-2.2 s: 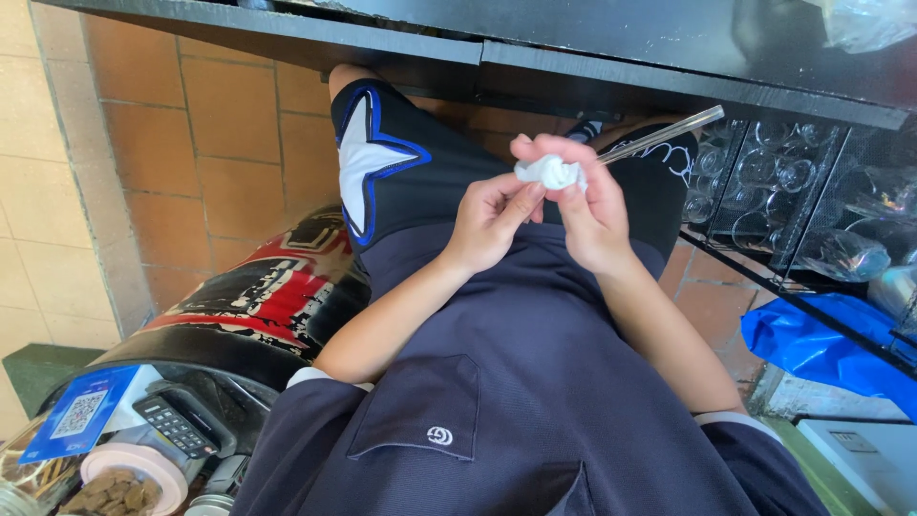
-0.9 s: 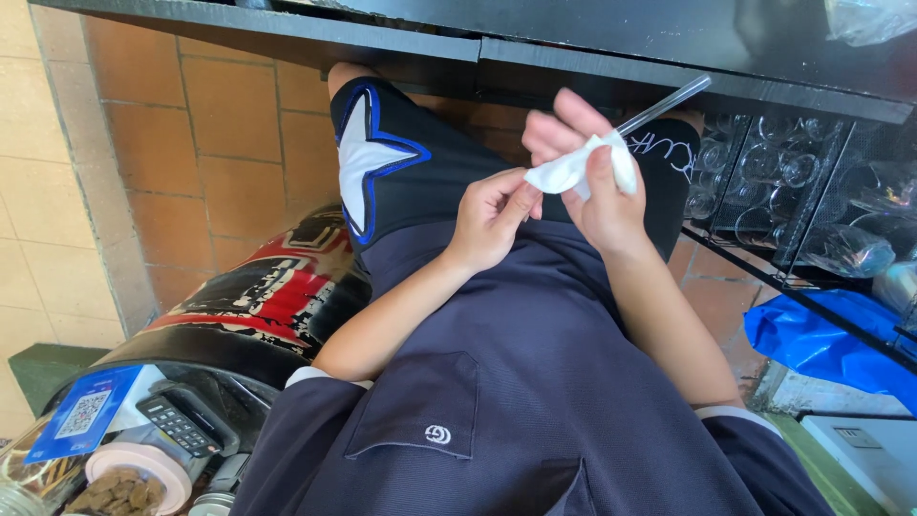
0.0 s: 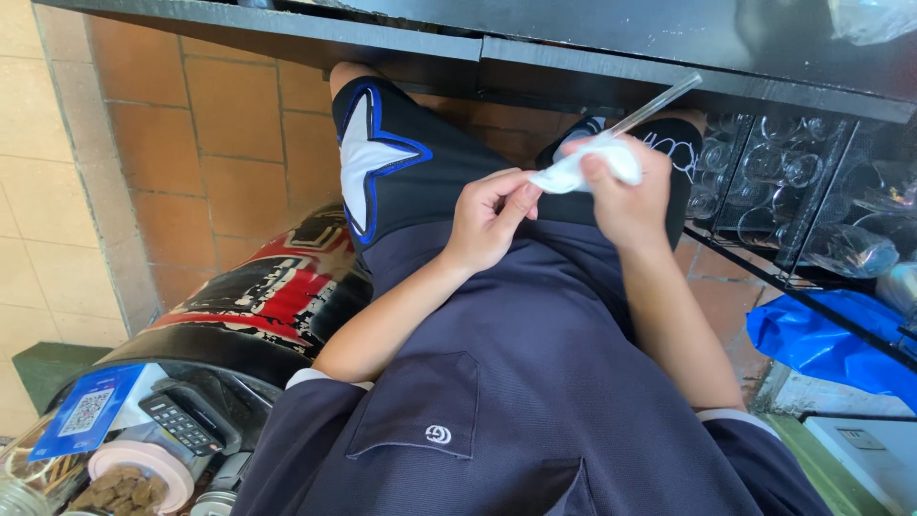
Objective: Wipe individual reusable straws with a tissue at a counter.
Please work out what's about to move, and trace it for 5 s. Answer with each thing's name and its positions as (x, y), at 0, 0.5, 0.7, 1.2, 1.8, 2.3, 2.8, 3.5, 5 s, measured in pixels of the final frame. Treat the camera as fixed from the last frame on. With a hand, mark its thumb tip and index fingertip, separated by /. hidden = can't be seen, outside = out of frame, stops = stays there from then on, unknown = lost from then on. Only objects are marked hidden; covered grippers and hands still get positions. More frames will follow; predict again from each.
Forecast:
white tissue: (590, 162) (579, 160) (664, 113) (568, 170) (535, 234) (531, 224) (526, 220) (529, 234) (543, 193)
clear glass straw: (616, 130) (607, 119) (617, 132) (592, 121) (504, 195) (487, 178) (533, 239) (493, 205) (528, 200)
left hand: (535, 187)/(547, 191) (532, 184)/(538, 199) (537, 189)/(552, 188) (525, 183)/(530, 194) (465, 133)/(474, 111) (432, 112)/(445, 94) (496, 178)/(508, 169) (453, 152)/(463, 133) (501, 156)/(503, 139)
right hand: (584, 154)/(575, 149) (569, 158)/(557, 150) (668, 99)/(648, 95) (552, 168)/(543, 164) (519, 224)/(527, 249) (517, 210)/(522, 241) (519, 196)/(512, 228) (510, 219)/(515, 254) (560, 187)/(527, 177)

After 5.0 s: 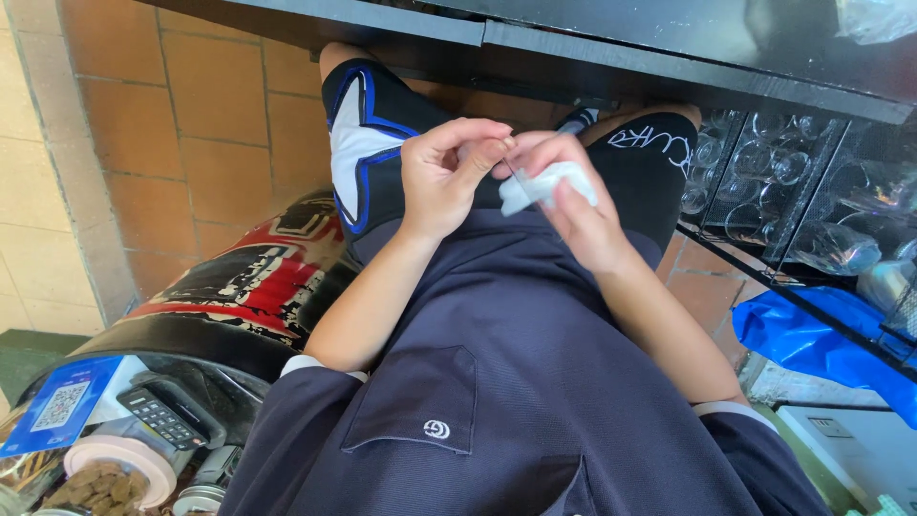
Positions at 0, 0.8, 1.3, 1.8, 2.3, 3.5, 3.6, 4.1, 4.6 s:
white tissue: (547, 186) (525, 216) (513, 209) (508, 190) (517, 195) (514, 214) (513, 206) (506, 202) (514, 194)
clear glass straw: (530, 193) (519, 193) (502, 180) (508, 185) (524, 192) (496, 181) (515, 203) (484, 162) (521, 202)
left hand: (502, 148)/(504, 130) (496, 154)/(497, 137) (465, 127)/(465, 109) (485, 140)/(492, 122) (515, 163)/(518, 146) (460, 119)/(472, 104) (497, 147)/(506, 134) (453, 114)/(452, 100) (505, 157)/(507, 140)
right hand: (566, 181)/(531, 170) (573, 170)/(523, 196) (504, 202)/(495, 198) (514, 186)/(498, 152) (530, 181)/(501, 165) (506, 200)/(486, 217) (510, 190)/(487, 207) (500, 192)/(491, 207) (514, 177)/(492, 191)

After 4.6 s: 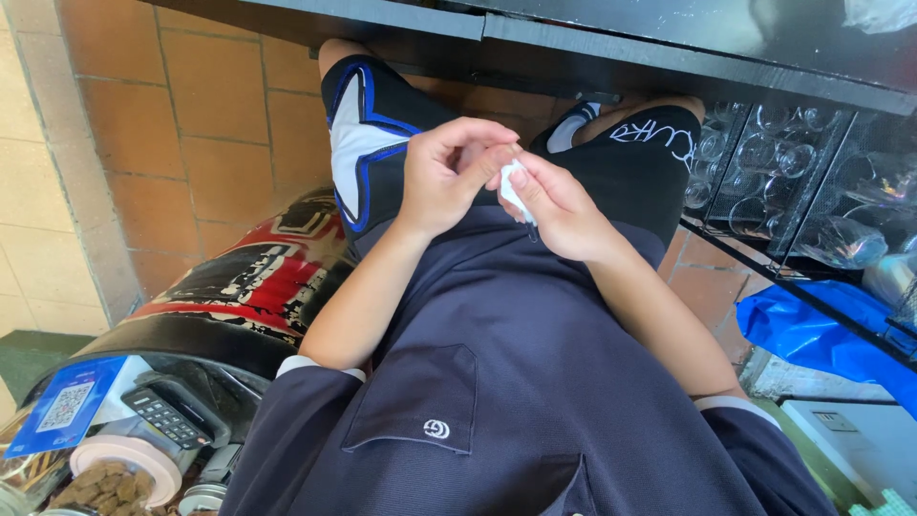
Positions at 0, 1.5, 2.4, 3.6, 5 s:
white tissue: (514, 191) (523, 176) (612, 112) (591, 128) (528, 182)
clear glass straw: (521, 198) (529, 194) (602, 112) (594, 111) (528, 133)
left hand: (505, 153)/(507, 136) (502, 147)/(517, 130) (551, 188)/(561, 197) (551, 187)/(529, 192) (522, 145)/(531, 138)
right hand: (514, 173)/(492, 187) (525, 159)/(504, 176) (634, 86)/(599, 91) (611, 103)/(581, 102) (529, 164)/(507, 171)

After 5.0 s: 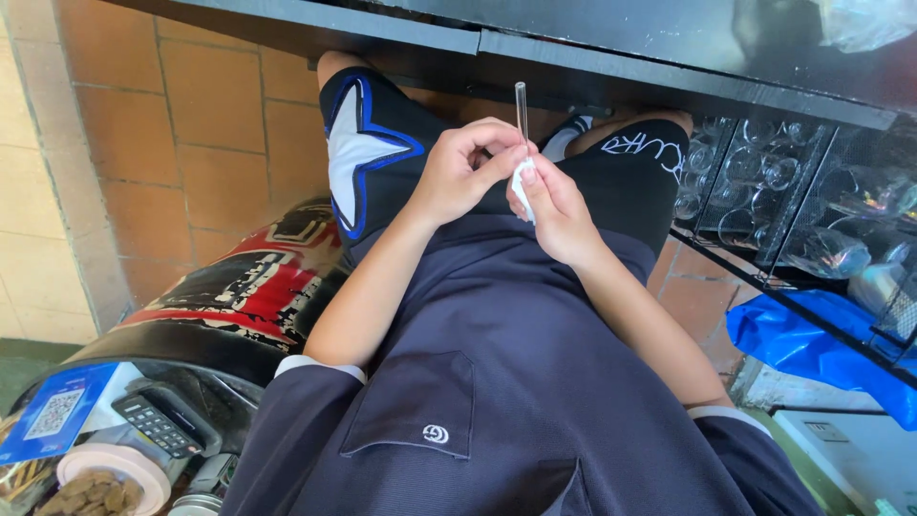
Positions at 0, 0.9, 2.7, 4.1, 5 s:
white tissue: (523, 188) (544, 201) (559, 199) (537, 182) (505, 233)
clear glass straw: (523, 140) outside outside stops
left hand: (517, 152)/(526, 146) outside outside (473, 147)/(484, 159) (493, 159)/(501, 140)
right hand: (525, 170)/(503, 177) (550, 177)/(526, 188) (575, 160)/(559, 190) (614, 151)/(589, 161) (512, 194)/(488, 189)

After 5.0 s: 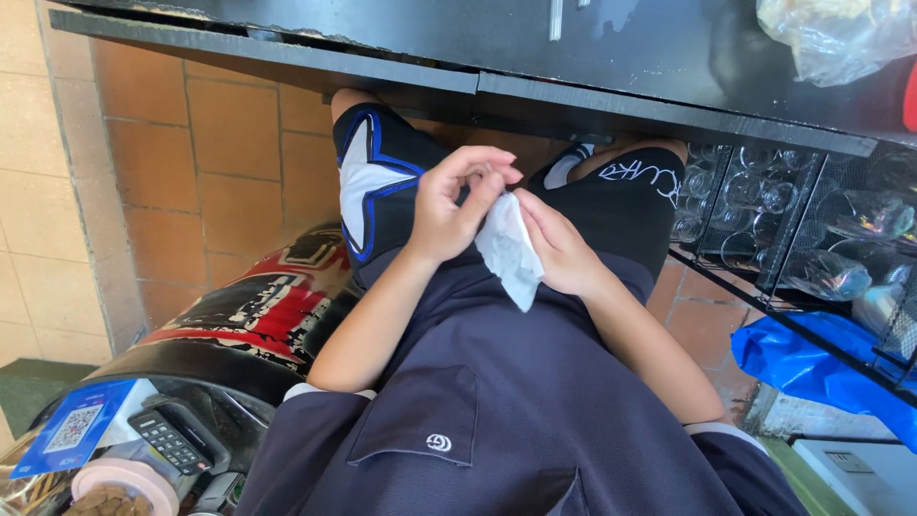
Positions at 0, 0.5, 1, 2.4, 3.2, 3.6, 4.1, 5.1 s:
clear glass straw: hidden (499, 202) (479, 189) (496, 200) (477, 184) (488, 189) (502, 195) (508, 211)
left hand: (498, 178)/(506, 160) (478, 173)/(480, 149) (443, 139)/(439, 121) (467, 164)/(464, 152) (429, 134)/(433, 116) (510, 197)/(514, 180) (471, 160)/(472, 145) (496, 198)/(494, 186)
right hand: (516, 212)/(493, 207) (518, 225)/(494, 218) (503, 232)/(490, 219) (511, 233)/(497, 221) (510, 248)/(494, 215) (516, 232)/(502, 216) (510, 237)/(495, 225) (512, 248)/(494, 217)

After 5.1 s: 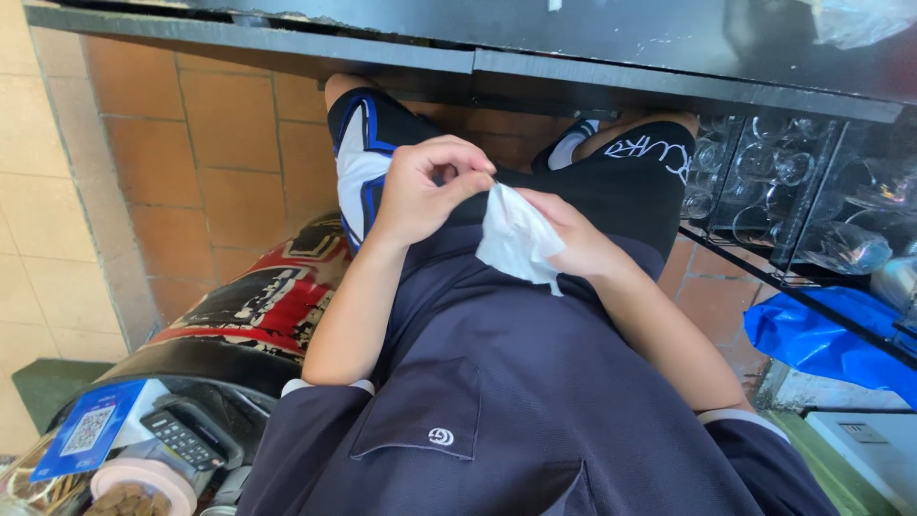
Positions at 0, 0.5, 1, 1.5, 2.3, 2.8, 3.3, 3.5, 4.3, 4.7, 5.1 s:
white tissue: (516, 238) (522, 253) (526, 218) (611, 140) (552, 157) (544, 161) (585, 140) (557, 153) (529, 165) (569, 145) (611, 131)
clear glass straw: (504, 199) (490, 196) hidden hidden (564, 145) (561, 135) (566, 143) (563, 140) (549, 127) (565, 135) (563, 148)
left hand: (491, 186)/(488, 174) (455, 152)/(454, 142) (503, 177)/(514, 163) (540, 206)/(543, 212) (518, 180)/(503, 178) (514, 183)/(503, 180) (510, 181)/(511, 183) (506, 175)/(514, 183) (508, 183)/(504, 184) (516, 183)/(512, 185) (516, 184)/(509, 189)
right hand: (510, 237)/(491, 205) (510, 248)/(492, 232) (523, 186)/(499, 177) (642, 128)/(619, 100) (574, 138)/(556, 130) (548, 137)/(543, 134) (587, 116)/(577, 125) (562, 129)/(550, 139) (518, 151)/(515, 155) (576, 120)/(562, 123) (621, 111)/(607, 109)

